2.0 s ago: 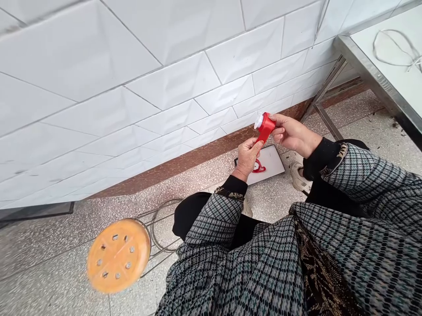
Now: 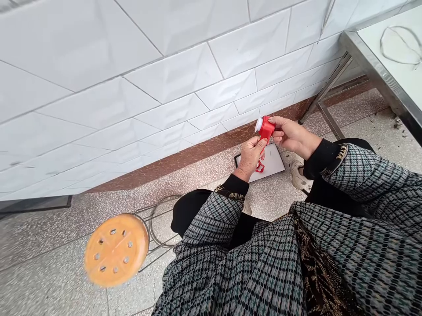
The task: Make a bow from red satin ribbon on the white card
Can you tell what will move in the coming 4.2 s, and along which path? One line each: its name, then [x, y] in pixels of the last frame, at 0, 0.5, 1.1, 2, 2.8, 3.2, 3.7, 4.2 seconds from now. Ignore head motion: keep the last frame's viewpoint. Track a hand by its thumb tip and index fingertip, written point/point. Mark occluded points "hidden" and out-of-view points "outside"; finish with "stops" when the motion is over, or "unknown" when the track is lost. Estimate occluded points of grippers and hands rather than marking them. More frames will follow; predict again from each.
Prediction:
spool of red satin ribbon: [265, 127] [264, 134] [266, 125] [261, 134] [262, 125] [262, 128] [257, 131] [264, 124]
left hand: [268, 137]/[265, 147] [268, 144]/[262, 130] [266, 135]/[261, 143] [265, 143]/[257, 142] [262, 138]/[258, 146] [265, 138]/[260, 139] [262, 139]/[258, 137] [265, 137]/[268, 144]
right hand: [267, 120]/[269, 120] [264, 126]/[268, 127] [266, 118]/[269, 120] [262, 127]/[264, 127] [260, 120]/[266, 124] [262, 121]/[264, 121] [256, 126]/[262, 132] [263, 119]/[268, 121]

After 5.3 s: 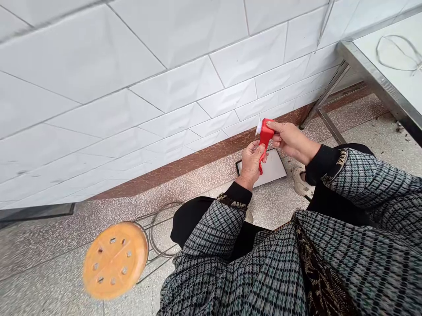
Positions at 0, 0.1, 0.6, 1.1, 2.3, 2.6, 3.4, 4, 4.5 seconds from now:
spool of red satin ribbon: [266, 129] [266, 128] [262, 139] [259, 136] [268, 118] [275, 110] [250, 124] [249, 125] [252, 130]
left hand: [265, 143]/[263, 144] [269, 146]/[267, 150] [270, 150]/[262, 133] [265, 143]/[259, 145] [261, 153]/[260, 152] [260, 164]/[253, 165] [255, 139]/[257, 135] [255, 138]/[253, 140] [254, 138]/[256, 147]
right hand: [265, 123]/[271, 130] [266, 121]/[270, 126] [262, 132]/[265, 133] [255, 134]/[263, 140] [265, 107]/[272, 113] [275, 96]/[280, 103] [248, 129]/[253, 133] [249, 124]/[254, 130] [253, 124]/[255, 127]

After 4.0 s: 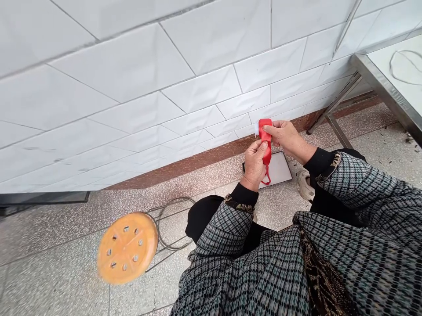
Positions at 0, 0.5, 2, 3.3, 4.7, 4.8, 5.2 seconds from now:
spool of red satin ribbon: [264, 128] [266, 133] [272, 129] [274, 131] [272, 136] [271, 138] [271, 143]
left hand: [269, 141]/[266, 142] [268, 141]/[268, 149] [273, 145]/[271, 149] [273, 146]/[269, 152] [273, 147]/[268, 140] [274, 149]/[268, 137] [275, 154]/[268, 142]
right hand: [263, 127]/[268, 133] [266, 127]/[269, 131] [271, 125]/[274, 129] [274, 126]/[276, 128] [274, 129]/[275, 129] [273, 132]/[274, 131] [270, 136]/[273, 136]

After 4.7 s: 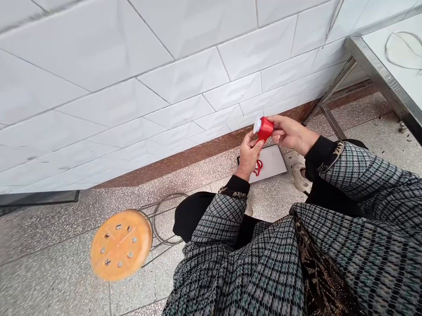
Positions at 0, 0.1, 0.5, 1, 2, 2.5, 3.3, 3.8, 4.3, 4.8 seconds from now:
spool of red satin ribbon: [264, 127] [263, 130] [262, 135] [261, 131] [263, 133] [267, 125] [263, 134] [266, 127] [262, 132] [260, 136]
left hand: [265, 139]/[260, 133] [266, 141]/[260, 129] [267, 146]/[260, 134] [265, 138]/[260, 136] [268, 141]/[263, 136] [267, 139]/[263, 144] [266, 142]/[262, 133] [268, 139]/[264, 148] [269, 141]/[261, 135] [268, 142]/[260, 144]
right hand: [266, 120]/[267, 120] [264, 124]/[265, 122] [261, 128]/[264, 127] [258, 124]/[263, 132] [264, 127]/[266, 128] [269, 118]/[269, 120] [262, 127]/[265, 131] [268, 121]/[269, 122] [264, 126]/[266, 126] [258, 130]/[265, 136]

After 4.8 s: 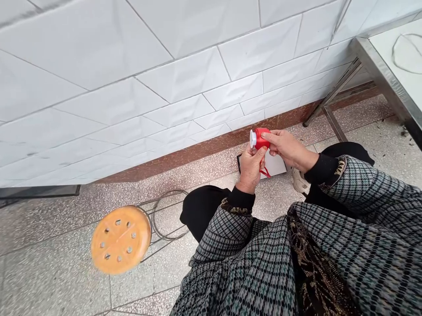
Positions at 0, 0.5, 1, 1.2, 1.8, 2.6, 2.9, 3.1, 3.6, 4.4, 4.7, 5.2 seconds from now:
spool of red satin ribbon: [260, 138] [264, 134] [265, 141] [264, 144] [271, 130] [267, 144] [265, 146] [261, 141] [271, 133] [269, 144] [265, 143] [262, 139]
left hand: [268, 145]/[261, 145] [267, 149]/[263, 155] [268, 151]/[256, 135] [268, 155]/[260, 137] [270, 147]/[265, 150] [269, 157]/[265, 134] [267, 158]/[264, 140] [264, 150]/[262, 142] [269, 147]/[272, 153] [271, 155]/[265, 137] [267, 153]/[263, 141] [264, 148]/[263, 144]
right hand: [258, 132]/[265, 139] [264, 125]/[269, 129] [263, 135]/[268, 135] [261, 135]/[268, 138] [269, 120]/[275, 126] [265, 137]/[269, 137] [263, 137]/[267, 140] [261, 132]/[265, 140] [272, 126]/[274, 129] [266, 136]/[272, 137] [262, 134]/[269, 143] [257, 142]/[265, 147]

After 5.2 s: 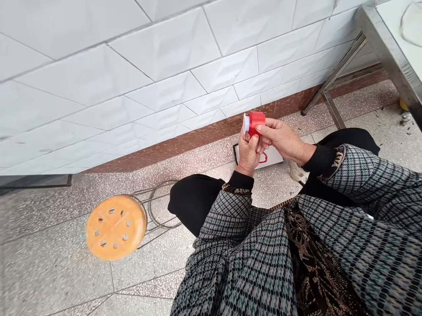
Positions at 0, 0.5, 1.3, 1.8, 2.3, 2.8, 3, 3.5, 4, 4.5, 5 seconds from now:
spool of red satin ribbon: [255, 122] [265, 113] [265, 115] [265, 118] [261, 132] [268, 120] [268, 121] [262, 133] [270, 116] [264, 132] [265, 122]
left hand: [257, 132]/[257, 129] [266, 131]/[262, 131] [267, 131]/[262, 138] [268, 134]/[267, 136] [267, 147]/[259, 120] [265, 130]/[264, 133] [271, 134]/[267, 140] [267, 140]/[259, 130] [271, 135]/[268, 138] [270, 142]/[260, 125] [267, 133]/[262, 124]
right hand: [249, 124]/[258, 130] [259, 110]/[270, 114] [258, 112]/[268, 118] [264, 114]/[268, 116] [261, 126]/[267, 124] [264, 114]/[275, 120] [268, 115]/[273, 117] [259, 124]/[264, 127] [267, 110]/[272, 115] [263, 123]/[266, 124] [263, 115]/[267, 120]

